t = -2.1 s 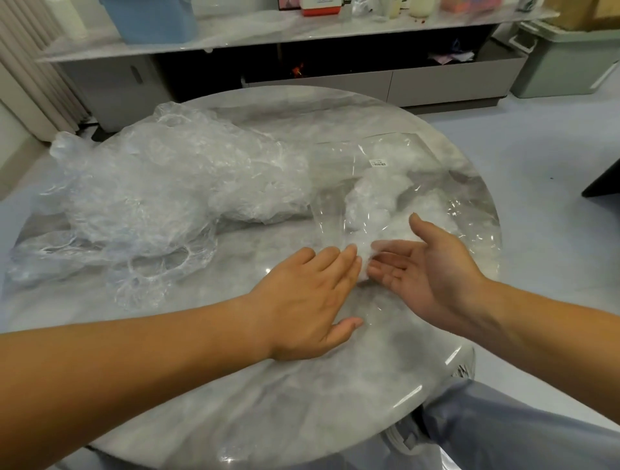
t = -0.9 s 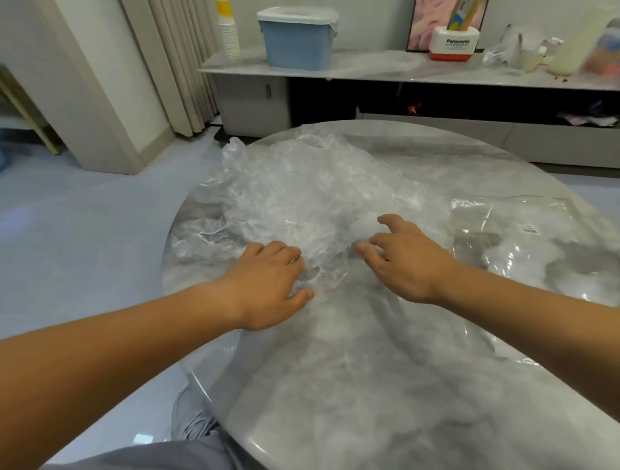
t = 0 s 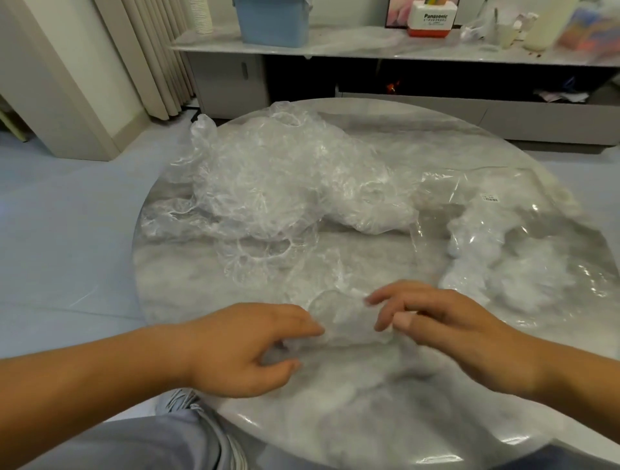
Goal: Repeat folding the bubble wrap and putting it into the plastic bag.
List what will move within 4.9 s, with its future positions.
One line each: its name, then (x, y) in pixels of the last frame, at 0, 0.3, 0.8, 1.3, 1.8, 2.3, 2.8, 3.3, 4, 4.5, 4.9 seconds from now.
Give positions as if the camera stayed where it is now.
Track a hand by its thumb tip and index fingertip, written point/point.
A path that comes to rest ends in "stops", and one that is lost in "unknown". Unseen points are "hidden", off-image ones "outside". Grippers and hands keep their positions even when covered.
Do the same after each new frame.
clear crinkled plastic wrap piece: (334, 305) (324, 309) (323, 304) (315, 320) (323, 325) (330, 333) (330, 334) (338, 343) (331, 329) (321, 332) (363, 318)
left hand: (300, 362)/(327, 329) (305, 312)/(313, 318) (299, 323)/(298, 331) (299, 324)/(293, 339) (309, 314)/(316, 323) (292, 346)/(311, 349) (274, 307)/(278, 318) (293, 296)/(320, 294) (322, 321)/(329, 307) (317, 317)/(322, 325) (328, 305)/(365, 301)
right hand: (397, 324)/(375, 335) (359, 303)/(344, 317) (331, 242)/(331, 244) (334, 307)/(338, 330) (333, 354)/(351, 358) (303, 292)/(316, 318) (319, 299)/(325, 334) (325, 294)/(325, 335) (360, 262)/(337, 280) (352, 263)/(340, 272) (363, 299)/(358, 304)

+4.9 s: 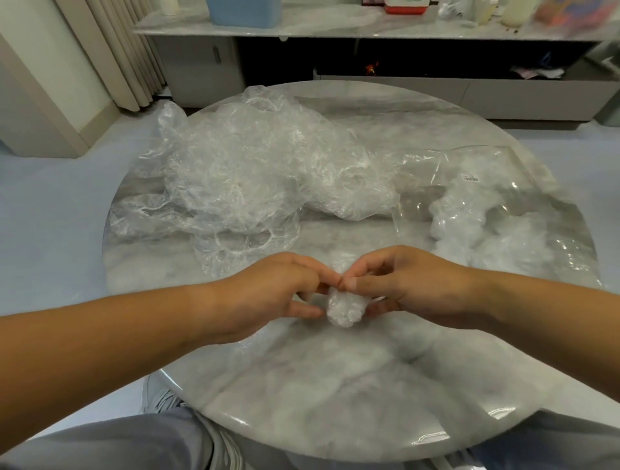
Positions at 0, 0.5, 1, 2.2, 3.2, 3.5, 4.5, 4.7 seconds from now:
clear plastic bag with label: (481, 221) (481, 221) (483, 232) (467, 224) stops
clear crinkled plastic wrap piece: (346, 307) (510, 266) (503, 322) (491, 269) hidden hidden hidden hidden
clear crinkled plastic wrap piece: hidden hidden hidden hidden hidden (340, 188) (313, 323) (315, 324)
left hand: (308, 297)/(347, 290) (475, 281)/(468, 290) (483, 333)/(458, 295) (458, 331)/(454, 276) (348, 238)/(330, 232) (330, 256)/(324, 207) (298, 409)/(297, 372) (295, 371)/(293, 370)
right hand: (345, 287)/(341, 293) (547, 232)/(504, 252) (529, 269)/(495, 306) (540, 250)/(518, 267) (418, 206)/(410, 229) (370, 178)/(359, 195) (355, 415)/(338, 349) (344, 388)/(338, 349)

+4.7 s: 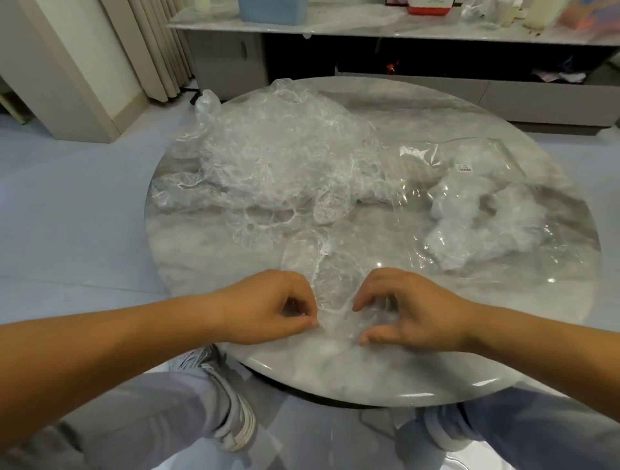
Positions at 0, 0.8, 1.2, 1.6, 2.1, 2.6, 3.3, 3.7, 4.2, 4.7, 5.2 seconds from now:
clear crinkled plastic wrap piece: (334, 286) (335, 283) (345, 280) (336, 286) (322, 301) (318, 306) (321, 308) (352, 324) (330, 313) (326, 315) (366, 294)
left hand: (316, 324)/(314, 324) (326, 286)/(334, 279) (310, 277)/(324, 272) (305, 272)/(324, 279) (309, 261)/(314, 278) (303, 289)/(304, 305) (310, 247)/(319, 267) (328, 283)/(336, 306) (334, 275)/(338, 297) (332, 264)/(330, 296) (338, 253)/(345, 280)
right hand: (358, 340)/(353, 310) (349, 284)/(356, 277) (331, 237)/(352, 226) (354, 276)/(354, 275) (351, 340)/(346, 319) (338, 322)/(327, 304) (336, 336)/(328, 322) (367, 281)/(375, 306) (365, 257)/(338, 280) (352, 243)/(333, 276) (372, 274)/(363, 284)

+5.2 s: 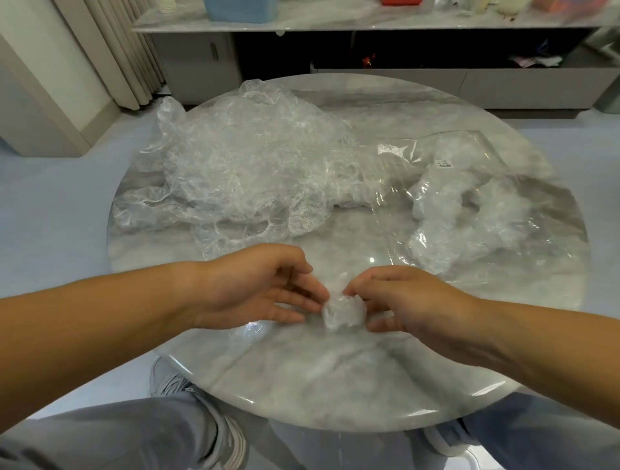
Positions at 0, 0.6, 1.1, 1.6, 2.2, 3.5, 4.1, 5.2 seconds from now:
clear plastic bag with label: (458, 204) (458, 204) (473, 209) (457, 206) (446, 199) stops
clear crinkled plastic wrap piece: (344, 312) (489, 271) (473, 290) (468, 242) hidden hidden hidden hidden
clear crinkled plastic wrap piece: hidden hidden hidden hidden hidden (295, 217) (310, 217) (302, 291)
left hand: (308, 272)/(321, 296) (451, 286)/(439, 294) (460, 309)/(450, 252) (454, 314)/(450, 254) (366, 256)/(362, 243) (299, 308)/(315, 266) (295, 271)/(314, 257) (284, 334)/(300, 314)
right hand: (349, 289)/(341, 301) (494, 227)/(469, 264) (478, 240)/(458, 286) (500, 220)/(453, 249) (481, 209)/(478, 235) (303, 188)/(292, 210) (319, 188)/(316, 217) (322, 316)/(316, 316)

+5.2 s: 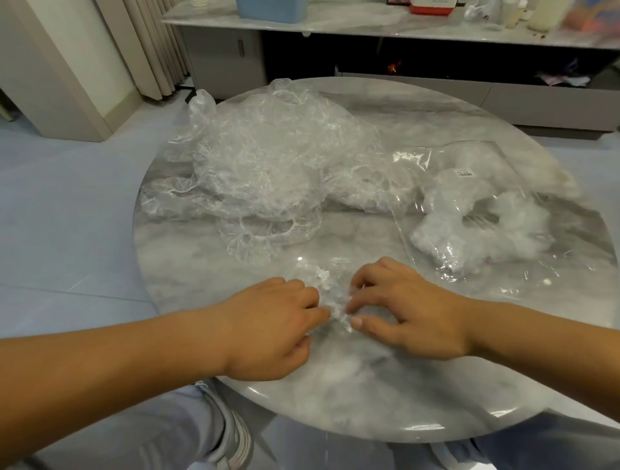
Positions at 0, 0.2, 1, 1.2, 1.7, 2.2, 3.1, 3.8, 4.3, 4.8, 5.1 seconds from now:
clear plastic bag with label: (475, 215) (475, 215) (475, 215) (475, 215) (475, 215) (475, 215) (475, 215) (487, 220) (477, 218) (483, 222) (482, 220)
clear crinkled plastic wrap piece: (331, 293) (342, 300) (320, 302) (324, 302) (340, 305) (343, 328) (441, 266) (497, 321) (501, 252) hidden hidden
left hand: (312, 335)/(325, 316) (314, 334)/(318, 325) (296, 332)/(316, 318) (293, 314)/(316, 312) (294, 331)/(314, 312) (316, 314)/(350, 293) (368, 255)/(395, 243) (481, 318)/(476, 265) (486, 323)/(480, 260) (476, 328)/(479, 268) (469, 333)/(476, 277)
right hand: (355, 321)/(342, 320) (344, 252)/(332, 246) (356, 372)/(336, 323) (356, 371)/(341, 327) (348, 288)/(340, 287) (361, 283)/(355, 307) (465, 200)/(439, 236) (525, 246)/(495, 306) (551, 219)/(481, 241) (536, 223)/(475, 250) (541, 241)/(519, 270)

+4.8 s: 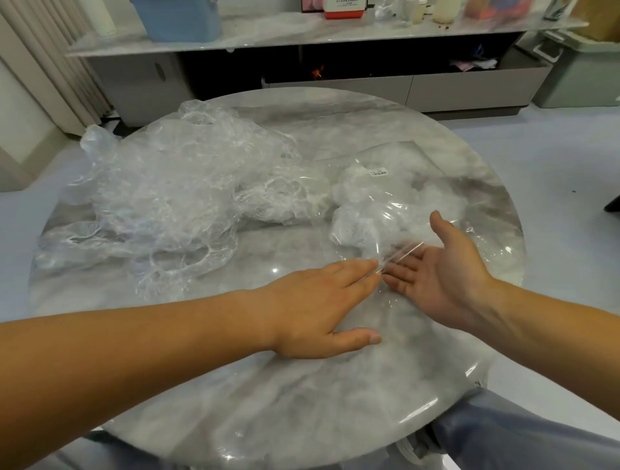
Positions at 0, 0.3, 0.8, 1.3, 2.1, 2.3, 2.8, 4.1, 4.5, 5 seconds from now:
clear crinkled plastic wrap piece: (182, 266) (182, 266) (184, 270) (186, 273) (227, 308) (232, 301) (236, 299) (250, 322) (225, 332) (234, 295)
left hand: (377, 331)/(382, 266) (373, 337)/(382, 276) (236, 264)/(229, 263) (184, 355)/(198, 314) (173, 408)/(209, 366) (174, 409)/(204, 382) (191, 326)/(206, 316) (207, 358)/(252, 317) (182, 354)/(216, 341) (211, 288)/(224, 283)
right hand: (429, 213)/(388, 245) (434, 230)/(431, 259) (311, 220)/(311, 251) (199, 319)/(220, 308) (270, 313)/(268, 318) (257, 304)/(288, 309) (257, 318)/(277, 335) (231, 315)/(222, 287) (245, 377)/(243, 338) (237, 354)/(242, 324)

